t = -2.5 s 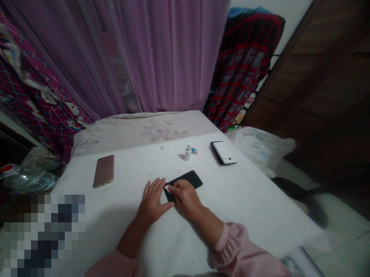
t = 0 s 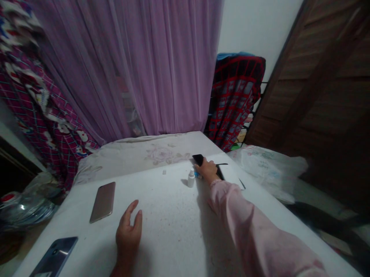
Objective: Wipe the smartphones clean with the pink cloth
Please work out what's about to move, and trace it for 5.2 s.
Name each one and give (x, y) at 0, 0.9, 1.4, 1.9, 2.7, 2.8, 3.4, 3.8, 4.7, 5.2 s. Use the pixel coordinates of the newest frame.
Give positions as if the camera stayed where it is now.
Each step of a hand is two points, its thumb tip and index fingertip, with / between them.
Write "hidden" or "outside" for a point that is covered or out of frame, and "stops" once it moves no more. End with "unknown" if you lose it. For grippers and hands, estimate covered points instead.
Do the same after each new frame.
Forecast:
black smartphone with blue ring-marked back: (200, 162) (203, 169) (202, 167) (200, 162) stops
pink cloth: (214, 209) (214, 209) (214, 209) (214, 209) (214, 209) (214, 209) (213, 205) (205, 208) (186, 205) (188, 211)
rose-gold smartphone with white front: (103, 202) (104, 200) (125, 204) (126, 203) (134, 202) (140, 203) (164, 226) (182, 224) stops
left hand: (138, 211)/(136, 203) (112, 201)/(97, 200) (127, 211)/(121, 204) (127, 211)/(123, 205) (132, 212)/(127, 202) (137, 214)/(132, 201) (152, 216)/(156, 216) (175, 229)/(168, 211) (186, 233)/(183, 211) (185, 233)/(179, 210)
right hand: (196, 165)/(205, 160) (213, 204)/(210, 197) (207, 178)/(207, 171) (203, 171)/(205, 169) (211, 173)/(209, 168) (213, 185)/(210, 180) (215, 206)/(212, 197) (209, 211)/(202, 200) (193, 206)/(183, 206) (194, 212)/(186, 215)

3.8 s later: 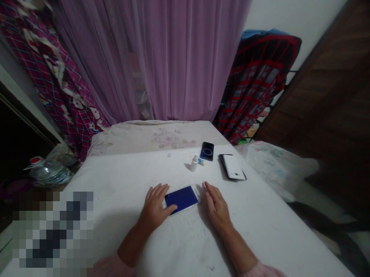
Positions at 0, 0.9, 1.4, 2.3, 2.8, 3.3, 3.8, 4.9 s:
pink cloth: (205, 187) (186, 184) (188, 190) (187, 192) (201, 206) stops
left hand: (174, 203)/(170, 188) (183, 208)/(182, 190) (183, 207)/(179, 189) stops
right hand: (207, 193)/(202, 183) (192, 187)/(183, 186) (192, 192)/(185, 193) (193, 193)/(186, 193) (219, 179)/(214, 176) (223, 176)/(222, 172) (215, 170)/(220, 163) (203, 158)/(205, 154)

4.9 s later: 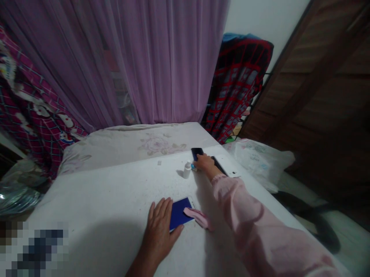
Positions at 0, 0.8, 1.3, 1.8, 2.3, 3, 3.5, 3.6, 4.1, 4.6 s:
black smartphone with blue ring-marked back: (198, 155) (204, 166) (208, 171) (208, 171) (206, 169) (208, 166) stops
pink cloth: (198, 217) (198, 217) (198, 217) (198, 217) (198, 217) (198, 217) (198, 217) (198, 217) (188, 200) (203, 184)
left hand: (178, 222)/(173, 201) (178, 221)/(173, 200) (178, 221)/(173, 200) (178, 222)/(173, 201) (178, 222)/(173, 201) (178, 222)/(173, 200) (178, 222)/(173, 200) (178, 223)/(173, 200) (177, 222)/(172, 201) (171, 226)/(162, 200)
right hand: (195, 162)/(197, 158) (206, 177)/(205, 169) (231, 185)/(230, 185) (234, 177)/(231, 177) (209, 182)/(209, 176) (227, 177)/(226, 178) (226, 175)/(225, 176) (226, 178)/(224, 178) (185, 225)/(183, 204) (206, 188)/(204, 179)

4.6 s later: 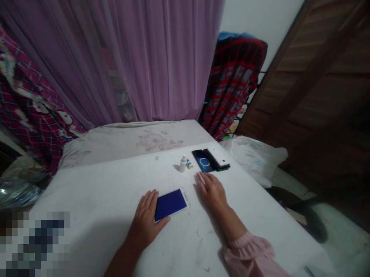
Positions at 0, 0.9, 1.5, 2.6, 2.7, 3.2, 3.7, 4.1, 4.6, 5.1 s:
pink cloth: (198, 178) (184, 196) (187, 196) (184, 188) (188, 194) (184, 190) (188, 192) (170, 192) (180, 185) (178, 185)
left hand: (167, 215)/(158, 192) (171, 214)/(165, 193) (172, 214)/(166, 193) (172, 213)/(165, 193) (172, 213)/(166, 193) (172, 213)/(166, 194) (160, 221)/(153, 198) stops
right hand: (201, 181)/(199, 173) (189, 210)/(179, 202) (183, 223)/(181, 199) (177, 213)/(177, 190) (180, 223)/(180, 197) (176, 214)/(176, 192) (180, 214)/(180, 193) (157, 219)/(159, 195) (170, 207)/(173, 187) (168, 206)/(172, 187)

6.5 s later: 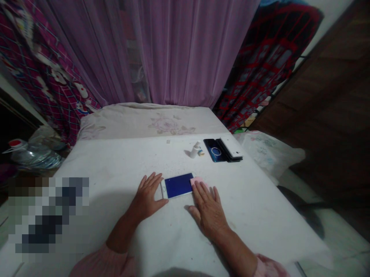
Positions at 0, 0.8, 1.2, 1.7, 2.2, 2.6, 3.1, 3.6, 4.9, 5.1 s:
pink cloth: (197, 183) (190, 173) (172, 181) (196, 181) (177, 179) (197, 178) (174, 178) (200, 177) (191, 174) (192, 183)
left hand: (164, 197)/(164, 178) (167, 197)/(165, 178) (164, 195)/(164, 177) (167, 198)/(165, 178) (165, 196)/(165, 177) (166, 198)/(166, 178) (167, 196)/(165, 179) (167, 198)/(166, 179) (160, 184)/(162, 182) (171, 192)/(169, 181)
right hand: (189, 204)/(191, 185) (178, 191)/(183, 173) (160, 206)/(162, 184) (187, 202)/(189, 182) (164, 203)/(166, 181) (186, 198)/(187, 177) (161, 201)/(162, 181) (191, 194)/(193, 175) (187, 187)/(187, 175) (189, 195)/(184, 184)

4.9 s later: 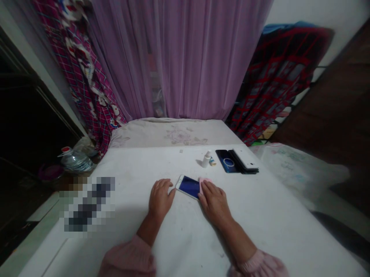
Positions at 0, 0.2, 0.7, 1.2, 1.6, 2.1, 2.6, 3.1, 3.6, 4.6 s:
pink cloth: (203, 182) (204, 192) (216, 184) (197, 180) (200, 182) (197, 178) (194, 174) (193, 175) (176, 188) (202, 180)
left hand: (173, 189)/(175, 188) (183, 198)/(182, 187) (189, 200)/(180, 183) (185, 201)/(185, 183) (186, 200)/(185, 182) (186, 200)/(185, 183) (186, 202)/(184, 182) (175, 202)/(173, 186) (172, 201)/(172, 188) (176, 204)/(173, 187)
right hand: (199, 195)/(199, 184) (200, 203)/(196, 192) (218, 188)/(213, 183) (198, 182)/(193, 180) (201, 185)/(196, 183) (197, 181)/(193, 180) (196, 172)/(193, 172) (191, 183)/(185, 178) (175, 204)/(168, 196) (201, 191)/(196, 181)

